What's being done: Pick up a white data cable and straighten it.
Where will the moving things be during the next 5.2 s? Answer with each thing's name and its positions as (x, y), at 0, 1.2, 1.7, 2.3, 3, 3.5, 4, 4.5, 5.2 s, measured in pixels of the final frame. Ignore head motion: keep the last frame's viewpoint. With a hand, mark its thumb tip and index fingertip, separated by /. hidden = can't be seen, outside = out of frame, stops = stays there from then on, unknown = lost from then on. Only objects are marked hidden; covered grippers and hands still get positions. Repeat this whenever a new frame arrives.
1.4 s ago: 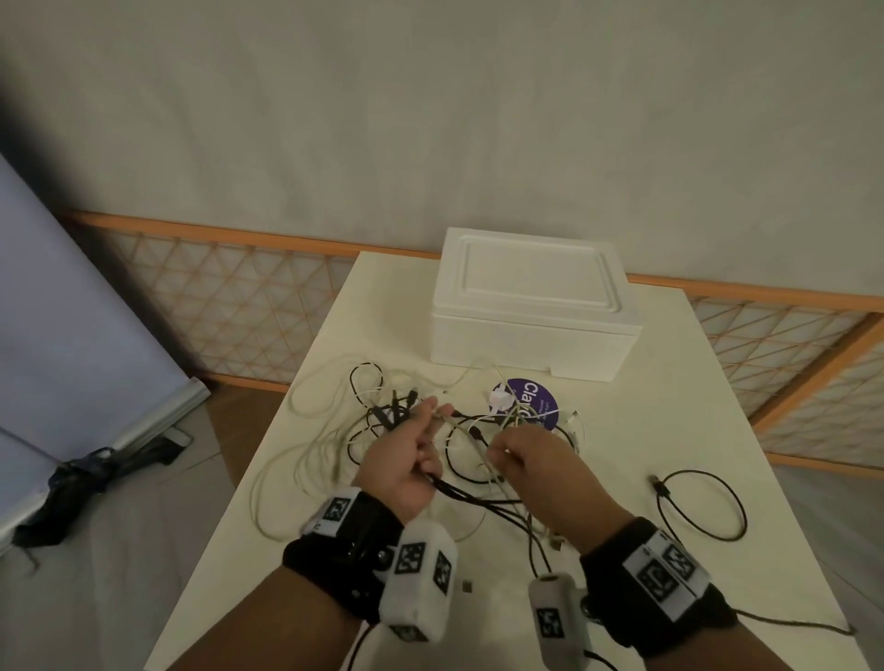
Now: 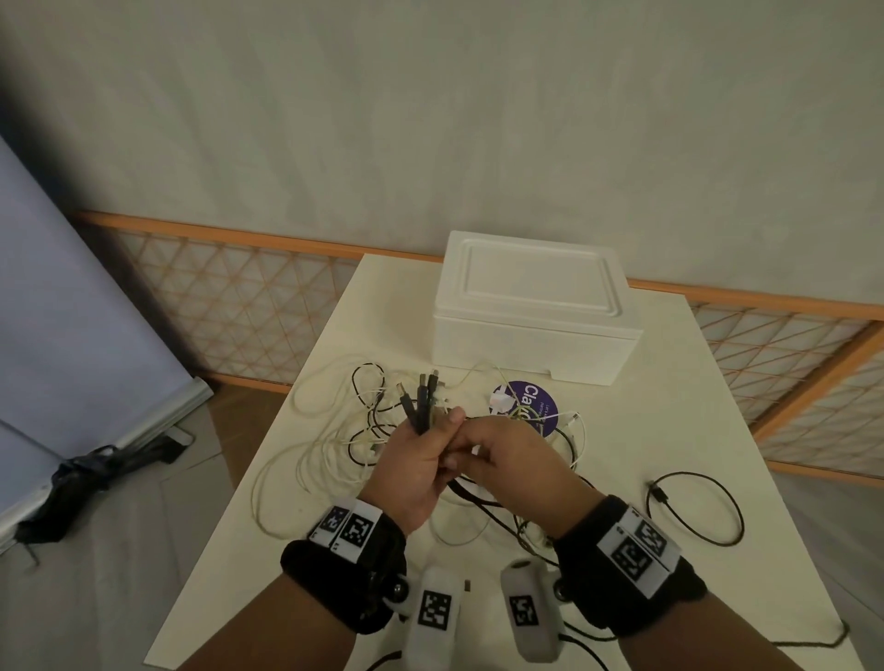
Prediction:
bundle of black and white data cables: (439, 463) (364, 440) (435, 439) (458, 445) (464, 418) (474, 423) (423, 467) (437, 450) (461, 538)
off-white data cable: (504, 509) (489, 427) (545, 375) (533, 312) (449, 384) (607, 392) (676, 411) (542, 518) (616, 509)
left hand: (458, 407)/(456, 430) (386, 350)/(357, 369) (478, 367)/(483, 374) (507, 405)/(501, 377) (491, 344)/(501, 341) (526, 374)/(517, 347) (475, 412)/(460, 428) (433, 361)/(428, 415) (302, 463)/(299, 498)
right hand: (446, 455)/(442, 456) (496, 436)/(496, 448) (482, 378)/(516, 347) (523, 358)/(508, 363) (524, 397)/(526, 396) (529, 353)/(521, 358) (641, 332)/(624, 323) (495, 437)/(503, 372) (684, 542)/(675, 523)

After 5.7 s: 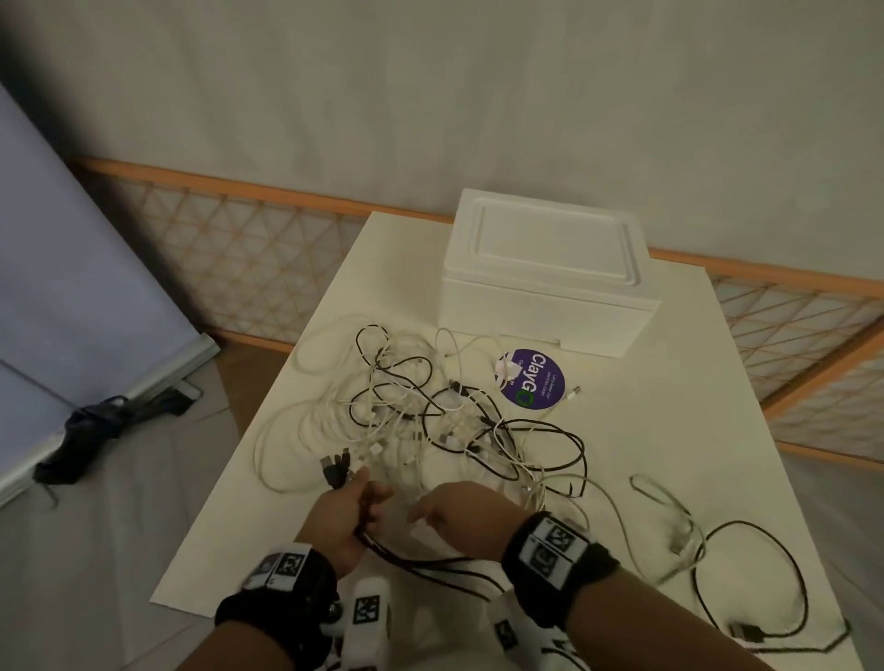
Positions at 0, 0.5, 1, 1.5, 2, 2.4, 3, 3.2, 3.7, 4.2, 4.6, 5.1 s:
bundle of black and white data cables: (370, 540) (371, 509) (430, 448) (432, 432) (383, 436) (416, 416) (418, 430) (430, 413) (418, 446) (424, 432) (426, 433) (453, 434)
off-white data cable: (615, 512) (665, 501) hidden hidden hidden hidden hidden hidden hidden hidden hidden hidden
thick white data cable: hidden (443, 472) (491, 387) (452, 433) (443, 438) (478, 368) (544, 372) (450, 378) (620, 345) (706, 339) (678, 307) (630, 312)
left hand: (367, 470)/(378, 490) (366, 425)/(382, 447) (422, 365)/(432, 392) (438, 362)/(441, 389) (398, 355)/(391, 373) (451, 347)/(453, 351) (466, 373)/(466, 370) (455, 337)/(464, 338) (463, 391)/(462, 392) (464, 364)/(464, 357) (447, 359)/(456, 362) (482, 371)/(491, 362)
right hand: (436, 514)/(412, 510) (433, 436)/(426, 425) (486, 367)/(484, 374) (436, 417)/(454, 428) (485, 399)/(476, 406) (474, 364)/(464, 327) (490, 329)/(488, 300) (454, 390)/(444, 370) (504, 315)/(492, 306) (465, 365)/(460, 377) (461, 428)/(458, 418) (490, 387)/(476, 399)

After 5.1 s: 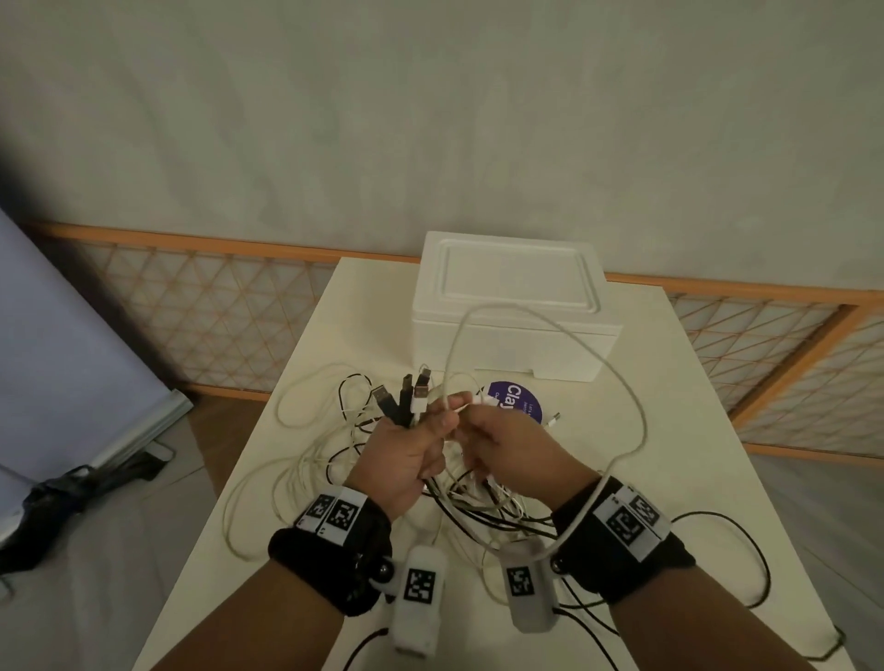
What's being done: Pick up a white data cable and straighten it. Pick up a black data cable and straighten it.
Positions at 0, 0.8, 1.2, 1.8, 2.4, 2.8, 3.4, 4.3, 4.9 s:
bundle of black and white data cables: (430, 481) (433, 511) (430, 507) (487, 580) (426, 594) (453, 542) (507, 498) (495, 517) (499, 527)
thick white data cable: (587, 346) (618, 467) (642, 489) (675, 518) hidden hidden hidden hidden hidden
white data cable: hidden hidden hidden hidden (503, 528) (517, 451) (520, 497) (574, 460) (542, 588)
left hand: (453, 415)/(461, 405) (371, 408)/(369, 448) (391, 405)/(385, 455) (327, 485)/(314, 524) (421, 499)/(425, 523) (456, 466)/(468, 472) (488, 412)/(507, 453) (534, 435)/(528, 444) (486, 433)/(490, 485)
right hand: (463, 429)/(450, 442) (582, 643)/(582, 642) (511, 521)/(501, 507) (690, 594)/(690, 577) (533, 528)/(502, 519) (540, 453)/(530, 449) (521, 472)/(511, 478) (530, 432)/(534, 411) (501, 559)/(485, 489)

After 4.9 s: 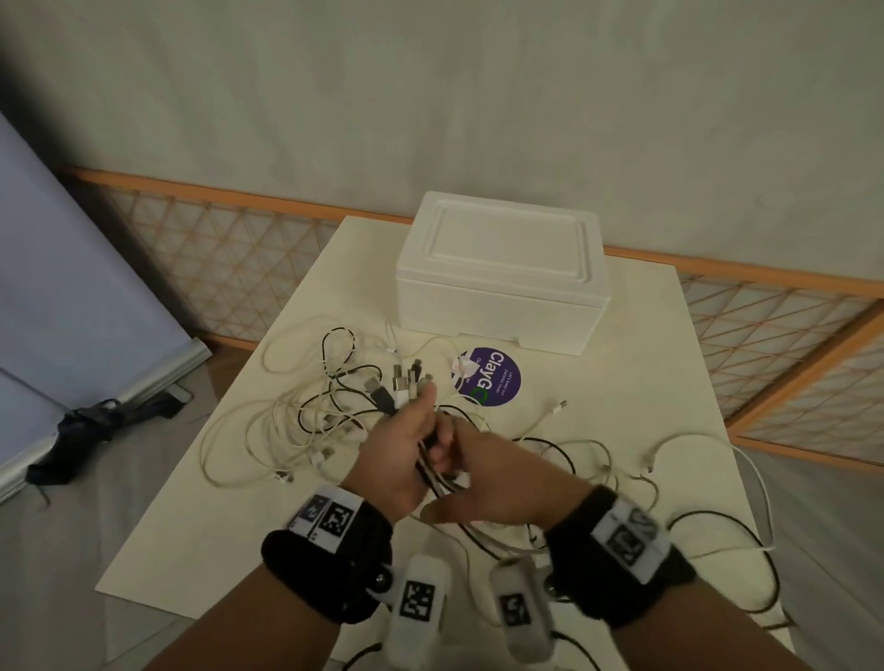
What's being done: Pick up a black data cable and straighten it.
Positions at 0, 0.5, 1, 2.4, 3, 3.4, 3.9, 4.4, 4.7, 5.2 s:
bundle of black and white data cables: (431, 473) (379, 559) (386, 502) (441, 420) (439, 434) (444, 436) (451, 442) (376, 444) (422, 464) (388, 507)
white data cable: (463, 533) (428, 573) (412, 516) (529, 457) (471, 444) (483, 444) (474, 447) (464, 450) hidden hidden
left hand: (430, 384)/(424, 432) (354, 457)/(340, 501) (368, 418)/(392, 423) (439, 358)/(447, 358) (427, 374)/(438, 374) (449, 376)/(457, 370) (473, 385)/(481, 385) (350, 374)/(374, 398) (386, 376)/(390, 429) (249, 440)/(233, 478)
right hand: (428, 502)/(428, 439) (446, 554)/(462, 531) (414, 488)/(448, 511) (598, 467)/(582, 452) (499, 458)/(491, 459) (497, 419)/(500, 407) (459, 405)/(449, 387) (516, 438)/(540, 409) (430, 482)/(426, 441) (541, 519)/(577, 519)

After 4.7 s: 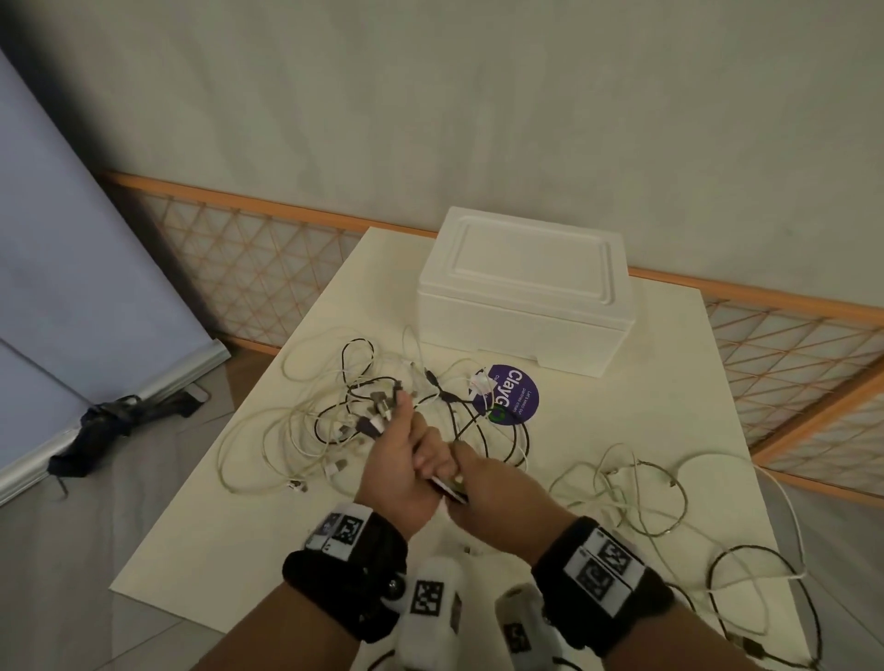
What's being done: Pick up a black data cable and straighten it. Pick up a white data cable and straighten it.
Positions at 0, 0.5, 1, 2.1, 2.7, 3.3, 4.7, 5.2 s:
bundle of black and white data cables: (439, 483) (403, 524) (410, 545) (302, 484) (318, 450) (268, 439) (320, 457) (324, 447)
thin white data cable: hidden hidden hidden (341, 423) (356, 401) (352, 411) (403, 313) (403, 312)
left hand: (407, 392)/(410, 447) (268, 448)/(251, 486) (213, 465)/(195, 497) (321, 409)/(334, 412) (349, 371)/(338, 378) (282, 346)/(267, 371) (351, 385)/(348, 402) (352, 380)/(342, 387)
right hand: (446, 501)/(443, 459) (558, 547)/(596, 549) (694, 589)/(693, 552) (362, 418)/(354, 420) (365, 380)/(354, 342) (394, 414)/(391, 423) (415, 278)/(397, 284) (411, 280)/(414, 274)

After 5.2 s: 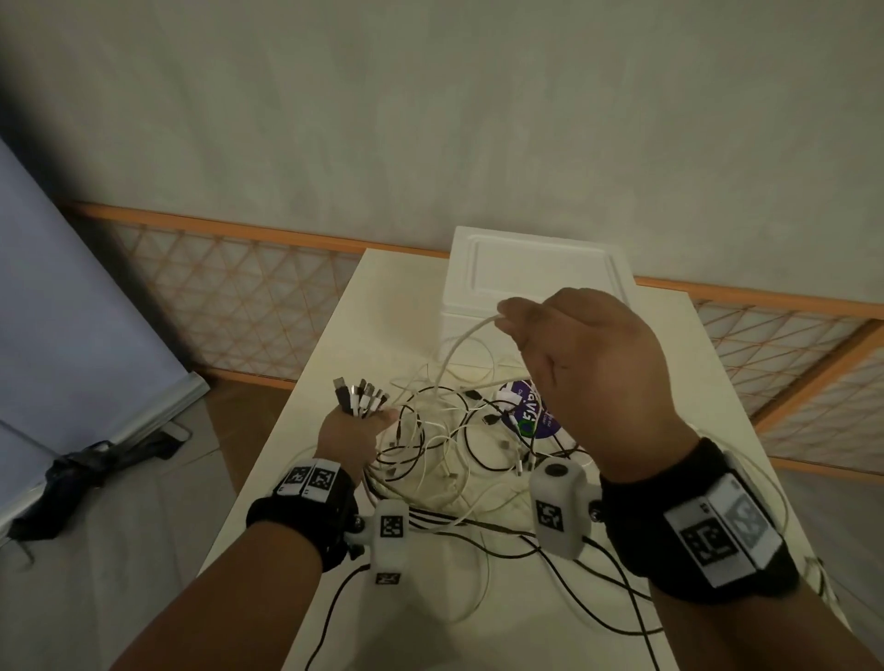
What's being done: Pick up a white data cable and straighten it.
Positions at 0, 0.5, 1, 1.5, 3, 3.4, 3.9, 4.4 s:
bundle of black and white data cables: (373, 481) (367, 489) (394, 515) (411, 492) (297, 601) (368, 513) (406, 483) (316, 469)
thin white data cable: (463, 339) (523, 498) hidden hidden hidden hidden hidden hidden
thin white data cable: hidden hidden hidden hidden (451, 509) (455, 430) (419, 443) (414, 450)
left hand: (393, 409)/(384, 417) (359, 408)/(362, 425) (332, 442)/(354, 497) (251, 416)/(275, 464) (277, 520)/(298, 530) (363, 429)/(388, 439) (420, 404)/(425, 410) (339, 377)/(315, 392)
right hand: (513, 313)/(509, 305) (652, 470)/(634, 436) (450, 545)/(462, 545) (544, 505)/(554, 496) (456, 495)/(448, 492) (460, 426)/(474, 409) (416, 455)/(417, 441) (453, 416)/(447, 420)

